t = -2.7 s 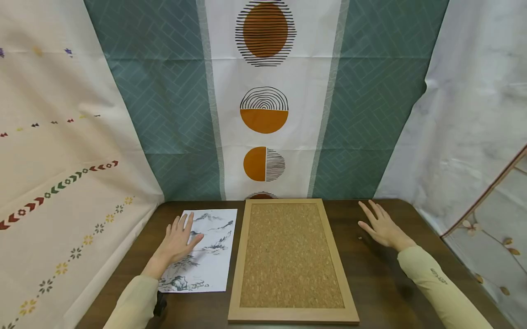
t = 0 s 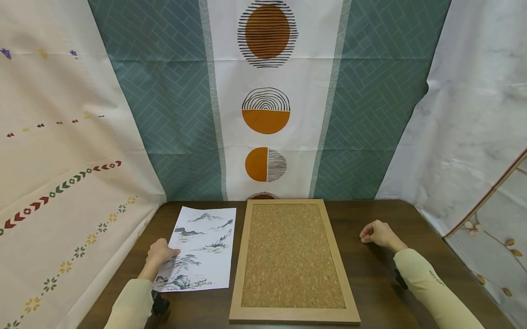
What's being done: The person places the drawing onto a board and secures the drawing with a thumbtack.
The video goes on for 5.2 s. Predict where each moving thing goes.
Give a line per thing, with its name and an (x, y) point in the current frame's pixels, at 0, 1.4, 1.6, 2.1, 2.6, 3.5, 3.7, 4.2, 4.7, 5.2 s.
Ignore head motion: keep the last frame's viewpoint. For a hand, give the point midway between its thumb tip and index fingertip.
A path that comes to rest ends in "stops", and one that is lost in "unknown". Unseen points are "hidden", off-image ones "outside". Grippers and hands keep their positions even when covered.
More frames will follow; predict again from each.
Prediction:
ink landscape drawing on white paper: (199, 247) hidden (194, 236) (203, 233) (212, 232) (229, 233) (230, 233) (238, 233) (246, 237) (253, 239)
small metal thumbtack: (361, 239) (358, 229) (355, 227) (351, 226) (351, 223) (347, 222) (346, 221) (341, 220) (338, 220) (334, 218)
right hand: (360, 241) (356, 230) (354, 227) (351, 225) (350, 222) (347, 223) (346, 223) (340, 220) (337, 220) (333, 218)

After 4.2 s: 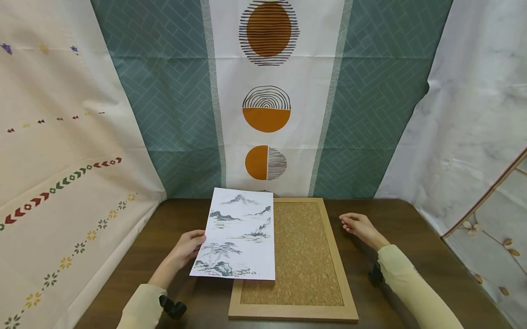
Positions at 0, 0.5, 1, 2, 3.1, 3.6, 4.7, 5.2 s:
ink landscape drawing on white paper: (238, 231) (246, 235) (252, 237) (263, 235) (271, 238) (275, 240) (282, 242) (286, 244)
small metal thumbtack: (340, 218) (337, 218) (334, 216) (328, 211) (326, 212) (323, 210) (315, 206) (310, 206)
left hand: (205, 236) (212, 237) (217, 239) (228, 241) (236, 242) (240, 243) (248, 243) (251, 243)
right hand: (339, 219) (337, 219) (333, 217) (326, 213) (324, 213) (322, 211) (313, 207) (308, 206)

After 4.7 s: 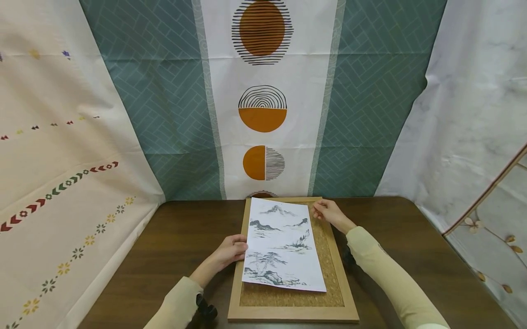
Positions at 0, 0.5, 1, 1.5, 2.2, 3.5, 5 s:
small metal thumbtack: (314, 206) (308, 206) (303, 207) (297, 207) (290, 209) (285, 209) (286, 209)
right hand: (312, 207) (306, 206) (301, 206) (295, 205) (287, 207) (283, 209) (286, 211)

